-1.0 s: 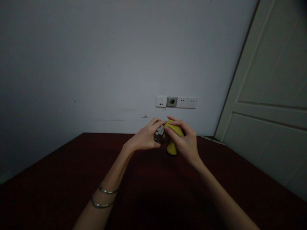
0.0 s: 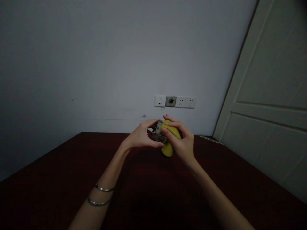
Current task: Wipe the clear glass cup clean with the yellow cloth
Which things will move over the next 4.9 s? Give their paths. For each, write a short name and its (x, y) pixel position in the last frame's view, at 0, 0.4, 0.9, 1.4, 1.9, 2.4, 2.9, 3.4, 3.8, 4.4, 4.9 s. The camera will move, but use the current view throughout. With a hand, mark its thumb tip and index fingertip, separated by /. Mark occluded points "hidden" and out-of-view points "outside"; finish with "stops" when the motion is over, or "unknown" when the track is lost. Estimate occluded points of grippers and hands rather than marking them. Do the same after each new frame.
yellow cloth: (169, 137) (164, 135) (169, 137) (169, 137) (163, 136) (164, 136) (171, 138) (169, 136) (169, 135) (165, 136) (166, 136)
left hand: (163, 146)/(164, 123) (160, 144)/(165, 123) (164, 146)/(165, 124) (164, 145)/(166, 127) (161, 143)/(165, 126) (163, 145)/(166, 128) (163, 141)/(164, 129) (163, 138)/(163, 131) (162, 152)/(160, 119) (163, 148)/(162, 126) (162, 146)/(163, 123)
right hand: (163, 130)/(165, 128) (157, 139)/(157, 133) (162, 135)/(163, 130) (162, 138)/(164, 133) (158, 140)/(155, 136) (159, 138)/(157, 134) (168, 142)/(166, 121) (157, 144)/(162, 120) (159, 137)/(163, 118) (161, 136)/(156, 127) (162, 133)/(156, 127)

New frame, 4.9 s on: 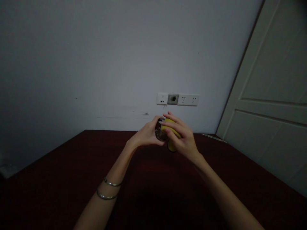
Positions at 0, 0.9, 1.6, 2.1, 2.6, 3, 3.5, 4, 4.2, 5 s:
yellow cloth: (170, 132) (176, 135) (176, 135) (173, 132) (175, 134) (170, 135) (170, 134) (170, 136) (171, 135) (175, 131)
left hand: (166, 143)/(167, 120) (170, 144)/(168, 120) (169, 145)/(168, 121) (168, 140)/(166, 120) (167, 145)/(169, 121) (166, 144)/(165, 124) (166, 142)/(165, 126) (166, 144)/(166, 125) (166, 143)/(167, 128) (162, 149)/(168, 128)
right hand: (167, 130)/(161, 124) (170, 122)/(166, 118) (171, 121)/(167, 118) (166, 126)/(163, 121) (168, 124)/(165, 121) (164, 132)/(160, 128) (164, 129)/(160, 125) (171, 128)/(163, 121) (164, 148)/(163, 118) (163, 137)/(169, 112)

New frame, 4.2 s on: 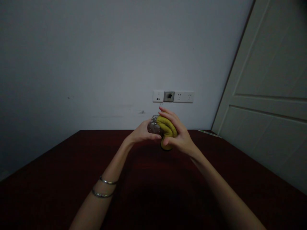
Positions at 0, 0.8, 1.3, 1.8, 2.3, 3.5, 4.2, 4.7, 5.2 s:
clear glass cup: (154, 126) (158, 126) (157, 127) (156, 128) (153, 126) (157, 132) (157, 130) (157, 128) (159, 127)
yellow cloth: (167, 131) (170, 127) (168, 128) (165, 130) (162, 126) (165, 128) (167, 127) (168, 128) (170, 130)
left hand: (162, 139)/(163, 124) (159, 146)/(164, 125) (162, 144)/(162, 122) (163, 141)/(161, 120) (159, 138)/(159, 117) (162, 144)/(164, 124) (163, 141)/(164, 121) (166, 142)/(164, 122) (167, 141)/(163, 121)
right hand: (160, 144)/(158, 114) (159, 133)/(165, 108) (159, 130)/(163, 109) (163, 129)/(158, 114) (159, 128)/(153, 119) (160, 130)/(154, 123) (161, 127)/(156, 120) (162, 128)/(157, 121) (165, 122)/(162, 117)

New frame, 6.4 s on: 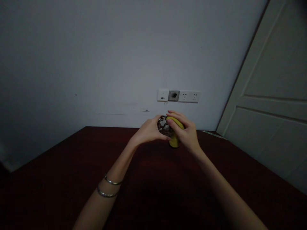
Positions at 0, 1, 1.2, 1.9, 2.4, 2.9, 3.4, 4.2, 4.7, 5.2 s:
left hand: (171, 139)/(168, 119) (171, 138)/(169, 125) (169, 139)/(169, 128) (166, 147)/(173, 127) (167, 148)/(163, 103) (171, 147)/(169, 109) (168, 143)/(167, 117) (169, 148)/(169, 118) (171, 144)/(169, 115) (170, 141)/(168, 114)
right hand: (168, 121)/(165, 115) (165, 145)/(166, 114) (161, 148)/(164, 114) (164, 141)/(165, 117) (168, 125)/(172, 109) (166, 123)/(167, 113) (173, 117)/(166, 114) (170, 127)/(167, 118) (171, 125)/(169, 116) (169, 128)/(165, 119)

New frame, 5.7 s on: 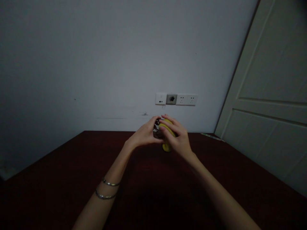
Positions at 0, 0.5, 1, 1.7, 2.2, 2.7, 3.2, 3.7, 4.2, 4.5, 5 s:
clear glass cup: (158, 129) (161, 132) (156, 129) (154, 124) (156, 128) (157, 128) (156, 127) (158, 128) (159, 128) (155, 127) (152, 127)
yellow cloth: (167, 134) (169, 137) (165, 135) (163, 130) (164, 130) (166, 130) (165, 130) (167, 133) (168, 132) (165, 130) (160, 127)
left hand: (165, 142)/(164, 118) (167, 146)/(164, 124) (165, 141)/(162, 124) (163, 134)/(156, 118) (160, 123)/(162, 126) (160, 143)/(158, 116) (161, 141)/(159, 116) (162, 141)/(160, 118) (164, 141)/(163, 119) (163, 138)/(160, 119) (157, 138)/(159, 119)
right hand: (162, 128)/(158, 121) (165, 125)/(161, 121) (160, 128)/(157, 122) (158, 119)/(155, 114) (155, 139)/(159, 113) (158, 134)/(161, 113) (160, 126)/(159, 111) (167, 119)/(161, 114) (167, 119)/(162, 115) (160, 127)/(155, 122) (155, 133)/(149, 126)

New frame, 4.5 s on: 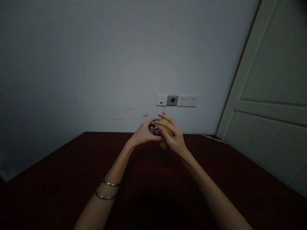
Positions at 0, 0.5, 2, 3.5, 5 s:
clear glass cup: (155, 128) (153, 128) (160, 132) (161, 126) (160, 128)
yellow cloth: (166, 132) (160, 128) (170, 136) (170, 128) (168, 133)
left hand: (163, 140)/(161, 120) (157, 139)/(160, 121) (165, 144)/(164, 124) (163, 145)/(158, 112) (166, 141)/(163, 116)
right hand: (161, 128)/(155, 123) (155, 134)/(149, 127) (167, 121)/(162, 118) (160, 128)/(165, 110) (168, 119)/(162, 116)

